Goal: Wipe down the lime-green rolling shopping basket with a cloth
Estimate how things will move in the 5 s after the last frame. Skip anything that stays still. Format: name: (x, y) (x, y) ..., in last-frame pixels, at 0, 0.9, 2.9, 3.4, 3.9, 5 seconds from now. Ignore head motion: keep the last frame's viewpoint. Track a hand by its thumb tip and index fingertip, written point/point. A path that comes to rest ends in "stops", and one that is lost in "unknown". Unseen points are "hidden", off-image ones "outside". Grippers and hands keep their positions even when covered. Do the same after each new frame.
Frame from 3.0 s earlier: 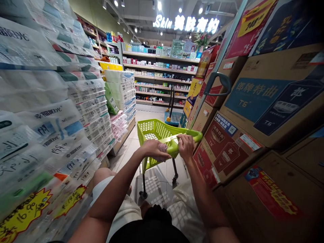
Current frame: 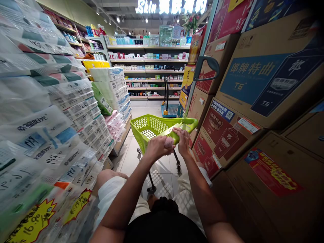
pale pink cloth: (169, 142) (142, 152) (147, 154) (150, 152) (145, 150) (155, 147)
left hand: (174, 147)/(167, 144) (149, 150)/(146, 142) (150, 153)/(147, 148) (151, 154)/(151, 150) (148, 152)/(148, 145) (158, 147)/(159, 142)
right hand: (182, 132)/(171, 130) (181, 135)/(172, 134) (177, 144)/(173, 149) (179, 144)/(175, 150) stops

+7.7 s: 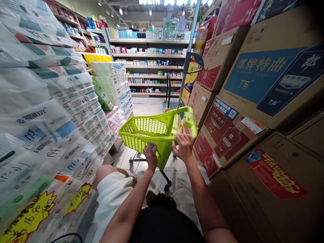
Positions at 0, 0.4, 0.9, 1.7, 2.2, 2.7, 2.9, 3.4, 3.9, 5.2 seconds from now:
lime-green rolling shopping basket: (156, 135) (157, 135) (158, 135) (158, 136) (160, 137) (159, 139) (159, 139) (158, 141) (160, 141) (155, 138)
pale pink cloth: (150, 149) (144, 139) (164, 139) (144, 140) (142, 143) (144, 145) (135, 145) (117, 151) (129, 152) (160, 152)
left hand: (153, 152)/(153, 147) (150, 141)/(149, 137) (165, 142)/(165, 135) (147, 142)/(146, 136) (144, 145)/(144, 138) (144, 148)/(145, 140) (137, 149)/(138, 140) (122, 153)/(117, 148) (132, 155)/(128, 149) (163, 156)/(165, 148)
right hand: (174, 142)/(174, 141) (177, 143)/(177, 142) (182, 143)/(180, 142) (186, 142)/(184, 141) (193, 139)/(190, 139) (175, 143)/(171, 139) (169, 147)/(164, 142) (172, 149)/(166, 142) (170, 149)/(165, 143) (180, 144)/(177, 143)

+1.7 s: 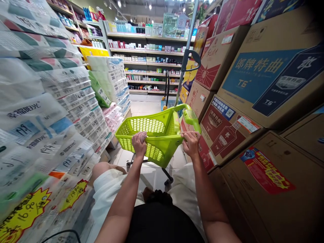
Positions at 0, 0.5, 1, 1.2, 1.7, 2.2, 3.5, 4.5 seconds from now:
pale pink cloth: (141, 138) (139, 140) (141, 143) (133, 143) (114, 149) (126, 150) (158, 150) (159, 159)
left hand: (145, 140)/(143, 134) (142, 143)/(142, 136) (141, 146)/(143, 138) (134, 146)/(135, 138) (119, 150)/(114, 146) (129, 153)/(125, 147) (160, 154)/(163, 146) (162, 160)/(159, 155)
right hand: (184, 141)/(181, 140) (191, 137)/(188, 138) (172, 141)/(169, 137) (167, 145)/(162, 140) (169, 147)/(163, 140) (167, 147)/(163, 141) (177, 142)/(174, 141) (177, 142)/(174, 140)

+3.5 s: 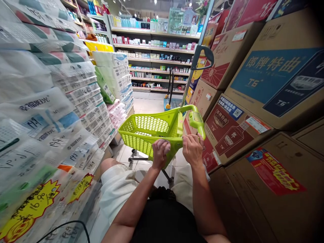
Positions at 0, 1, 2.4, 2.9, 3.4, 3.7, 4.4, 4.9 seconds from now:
lime-green rolling shopping basket: (158, 132) (158, 132) (158, 133) (160, 134) (162, 135) (163, 134) (165, 131) (166, 132)
pale pink cloth: (163, 146) (163, 155) (146, 147) (143, 153) (140, 151) (141, 152) (136, 147) (135, 155)
left hand: (165, 150)/(168, 142) (167, 156)/(164, 151) (149, 147)/(145, 146) (144, 151)/(140, 149) (141, 147)/(138, 145) (144, 150)/(141, 149) (139, 148)/(135, 148) (138, 152)/(134, 152)
right hand: (184, 139)/(180, 138) (184, 139)/(181, 137) (171, 140)/(174, 138) (179, 138)/(181, 138) (167, 141)/(168, 141) (171, 140)/(172, 141) (162, 140)/(163, 140) (163, 140)/(164, 140)

